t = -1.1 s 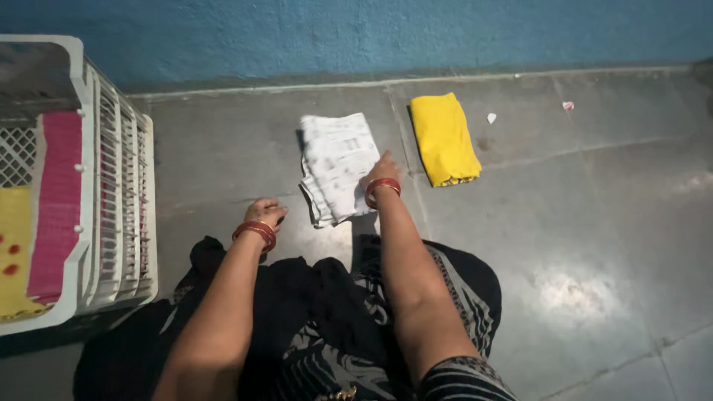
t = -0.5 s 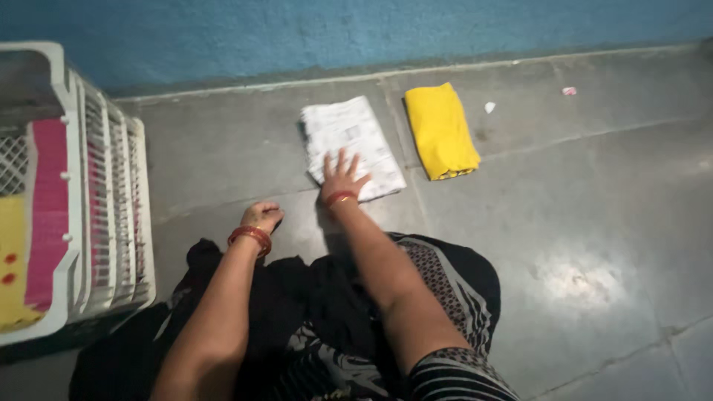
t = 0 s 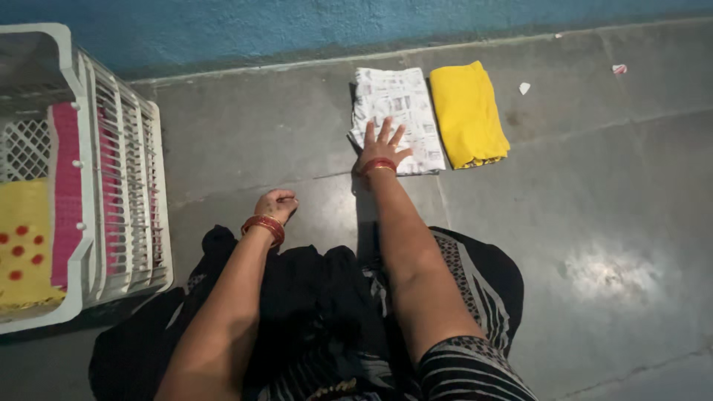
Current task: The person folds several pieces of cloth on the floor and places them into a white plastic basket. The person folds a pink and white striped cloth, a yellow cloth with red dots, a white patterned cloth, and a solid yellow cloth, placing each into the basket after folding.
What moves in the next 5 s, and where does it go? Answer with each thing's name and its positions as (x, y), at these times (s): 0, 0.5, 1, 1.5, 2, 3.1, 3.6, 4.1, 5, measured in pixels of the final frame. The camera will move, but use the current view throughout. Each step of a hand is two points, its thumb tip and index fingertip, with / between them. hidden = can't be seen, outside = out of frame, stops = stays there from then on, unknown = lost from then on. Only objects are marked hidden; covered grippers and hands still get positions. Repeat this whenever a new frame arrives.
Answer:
pink and white striped cloth: (69, 195) (69, 195) (69, 195) (69, 195) (109, 186) outside (293, 220) (305, 172) (312, 167)
left hand: (296, 201)/(293, 194) (296, 202)/(293, 196) (312, 195)/(305, 186) (132, 192)/(128, 179) (111, 226)/(98, 228) outside (252, 208)/(256, 175) (290, 211)/(275, 203) (313, 242)/(287, 192)
right hand: (366, 159)/(371, 122) (358, 157)/(371, 125) (309, 231)/(306, 202) (318, 251)/(298, 213) (304, 248)/(294, 210) (277, 253)/(282, 221) (340, 157)/(319, 148) (329, 187)/(350, 185) (338, 216)/(362, 211)

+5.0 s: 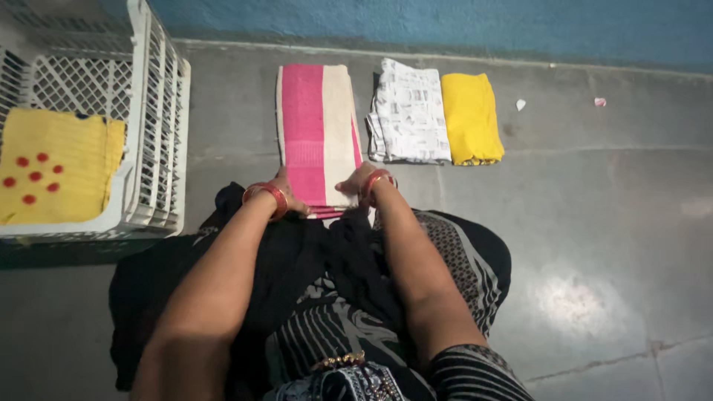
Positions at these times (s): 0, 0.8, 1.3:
right hand: (338, 189)/(361, 189) (355, 177)/(360, 174) (366, 186)/(368, 179)

